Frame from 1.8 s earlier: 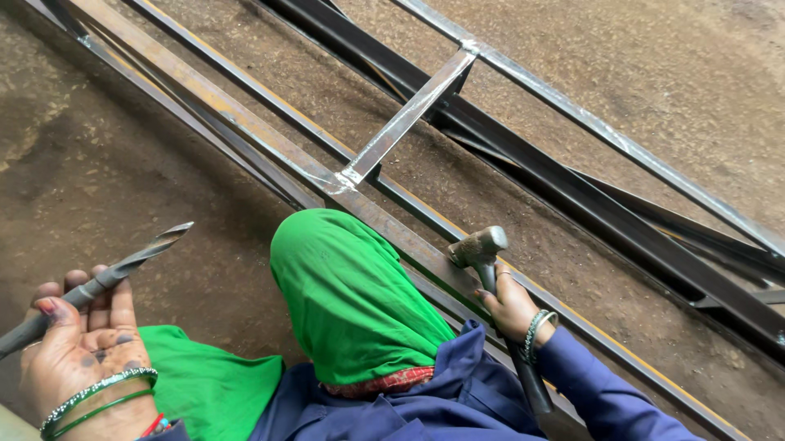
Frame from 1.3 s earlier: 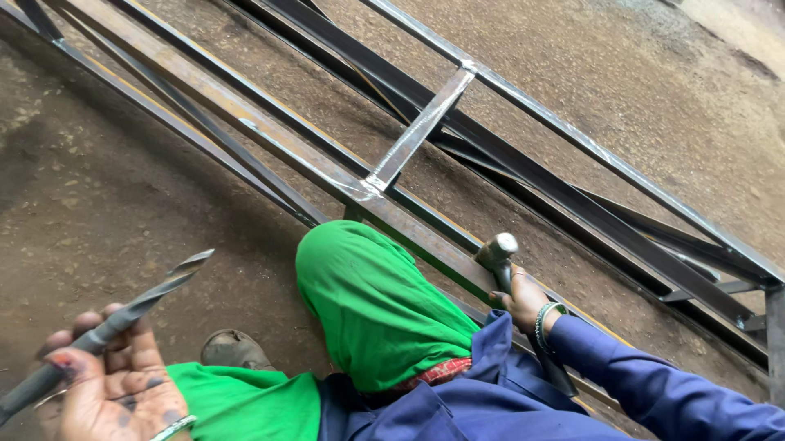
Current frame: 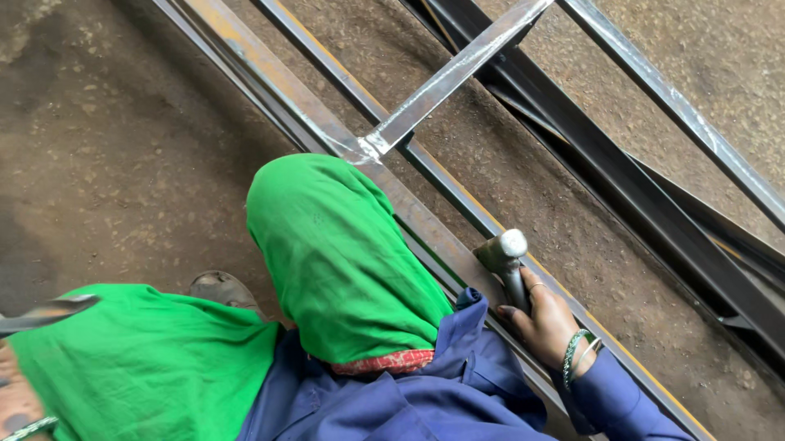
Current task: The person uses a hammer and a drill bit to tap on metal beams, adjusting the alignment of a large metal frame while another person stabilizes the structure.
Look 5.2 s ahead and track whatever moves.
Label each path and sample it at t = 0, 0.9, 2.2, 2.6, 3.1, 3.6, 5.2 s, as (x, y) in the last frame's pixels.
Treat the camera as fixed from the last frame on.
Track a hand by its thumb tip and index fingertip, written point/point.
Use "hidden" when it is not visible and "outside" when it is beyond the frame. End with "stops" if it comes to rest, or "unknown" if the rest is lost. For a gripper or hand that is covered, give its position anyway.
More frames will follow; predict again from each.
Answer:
small steel hammer: (520, 300) (334, 157) (247, 185) stops
large twist drill bit: (31, 318) (3, 253) (197, 114) (464, 175) (392, 223) (382, 233) (375, 132)
left hand: outside/(12, 276) outside (198, 161)/(188, 108) outside (295, 51)/(267, 22) (297, 42)/(269, 18) unknown
right hand: (500, 307)/(520, 261) (319, 182)/(311, 146) (239, 101)/(223, 114) (466, 199)/(467, 183) (408, 241)/(397, 230) (392, 236)/(382, 225) (368, 120)/(369, 124)

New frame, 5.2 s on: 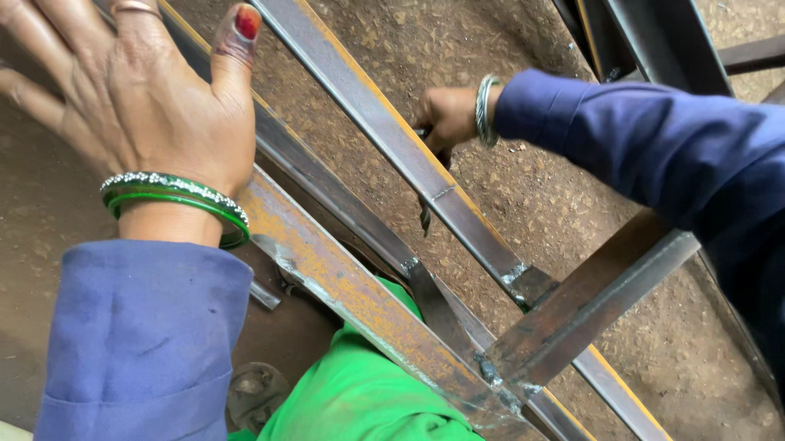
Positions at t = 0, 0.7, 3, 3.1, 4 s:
large twist drill bit: (424, 178) (390, 236) (378, 234) (389, 244) (392, 259)
right hand: (418, 153)/(416, 152) (385, 218)/(381, 215) (375, 236)/(368, 224) (382, 242)/(376, 233) (386, 246)/(381, 236)

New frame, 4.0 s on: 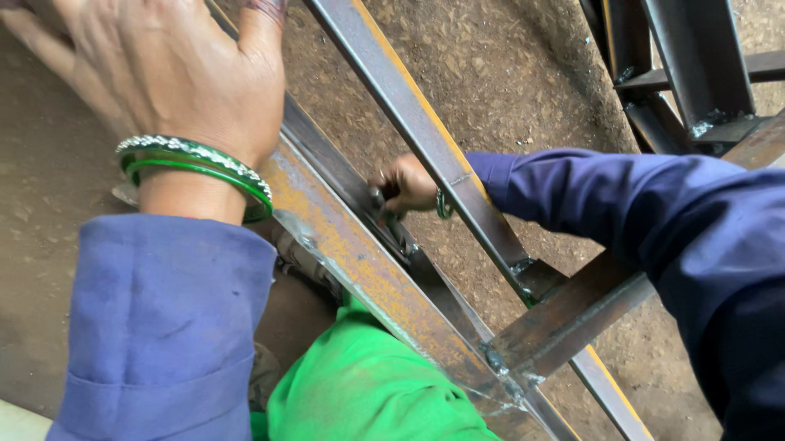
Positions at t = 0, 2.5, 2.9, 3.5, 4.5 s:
large twist drill bit: (389, 220) (713, 388) (533, 431) (409, 308) hidden
right hand: (384, 207)/(379, 197) (783, 424)/(773, 400) outside/(534, 428) (423, 342)/(420, 314) (398, 319)/(396, 301)

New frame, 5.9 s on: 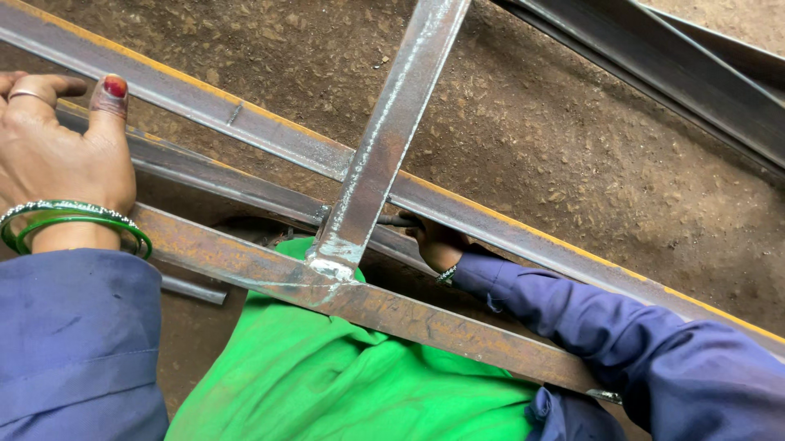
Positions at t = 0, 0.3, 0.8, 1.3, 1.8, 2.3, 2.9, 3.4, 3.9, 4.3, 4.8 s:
large twist drill bit: (392, 220) (387, 221) (391, 203) (386, 252) hidden hidden hidden hidden hidden hidden (389, 241)
left hand: (111, 106)/(78, 102) (112, 110)/(82, 104) (107, 111)/(80, 107) (123, 114)/(99, 107) (115, 110)/(92, 105) (116, 109)/(87, 106) (123, 108)/(94, 101) (119, 110)/(90, 103) (137, 113)/(104, 111) (130, 100)/(101, 101) (118, 100)/(86, 104)
right hand: (403, 235)/(398, 222) (401, 233)/(395, 225) (407, 223)/(387, 212) (415, 261)/(396, 245) (375, 235)/(366, 219) (378, 229)/(369, 216) (344, 226)/(332, 218) (373, 242)/(357, 222) (390, 246)/(378, 214) (389, 236)/(374, 217) (400, 264)/(379, 244)

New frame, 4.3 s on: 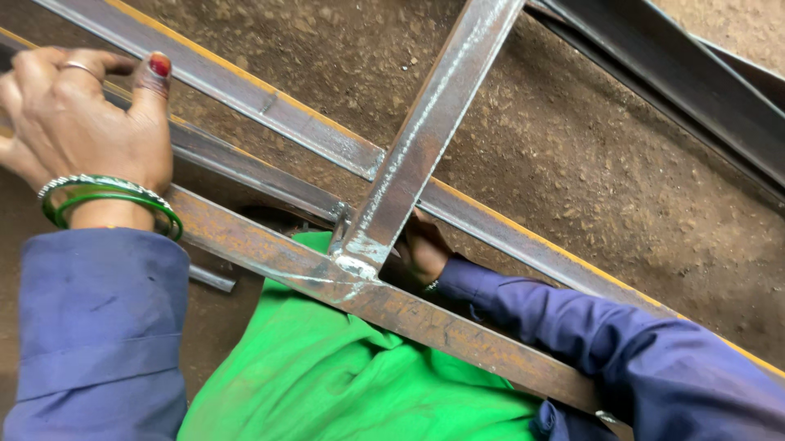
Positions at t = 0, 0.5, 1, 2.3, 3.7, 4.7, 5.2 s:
large twist drill bit: hidden (399, 243) (407, 254) (395, 223) (399, 231) outside (40, 355)
left hand: (157, 79)/(128, 77) (145, 78)/(112, 79) (150, 83)/(115, 84) (123, 81)/(89, 77) (140, 80)/(104, 75) outside (63, 335)/(53, 332)
right hand: (399, 238)/(385, 217) (408, 267)/(389, 246) (427, 276)/(414, 256) (407, 230)/(400, 225) (412, 241)/(401, 226) unknown

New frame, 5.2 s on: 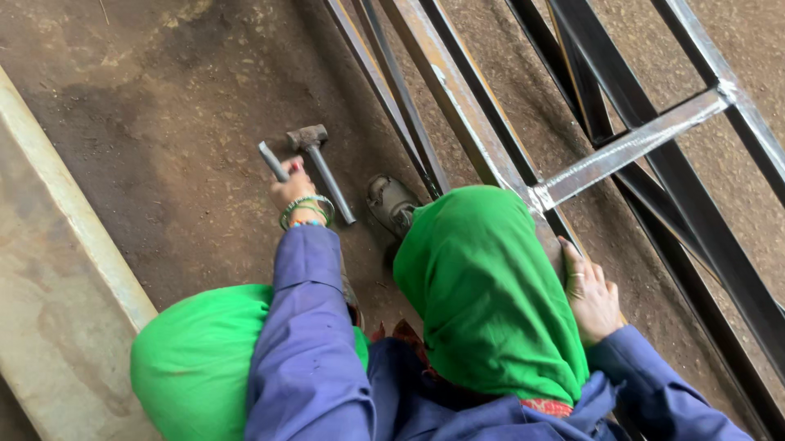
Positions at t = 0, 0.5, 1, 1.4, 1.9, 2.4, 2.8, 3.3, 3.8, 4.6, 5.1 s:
small steel hammer: (321, 168) (321, 168) (325, 137) (312, 99) outside (496, 218) (653, 322) (622, 291) (587, 242) (603, 272) (598, 205)
large twist drill bit: (277, 165) (343, 188) (328, 150) (316, 126) (389, 186) (452, 238) (614, 335) (388, 101) (384, 117) (424, 155) (445, 172)
left hand: (301, 164)/(299, 159) (364, 191)/(339, 199) (353, 152)/(347, 160) (342, 110)/(334, 118) (450, 176)/(435, 174) (469, 282)/(463, 270) (636, 355)/(624, 340) (371, 69)/(381, 71) (401, 124)/(397, 117) (428, 154)/(426, 145) (450, 172)/(448, 165)
right hand: (548, 285)/(567, 240) (573, 303)/(585, 269) (558, 279)/(570, 247) (531, 278)/(548, 242) (528, 256)/(559, 226) (647, 263)/(596, 250) (654, 310)/(644, 310) (619, 285)/(609, 279) (583, 238)/(572, 239) (603, 282)/(596, 287) (585, 205)/(581, 209)

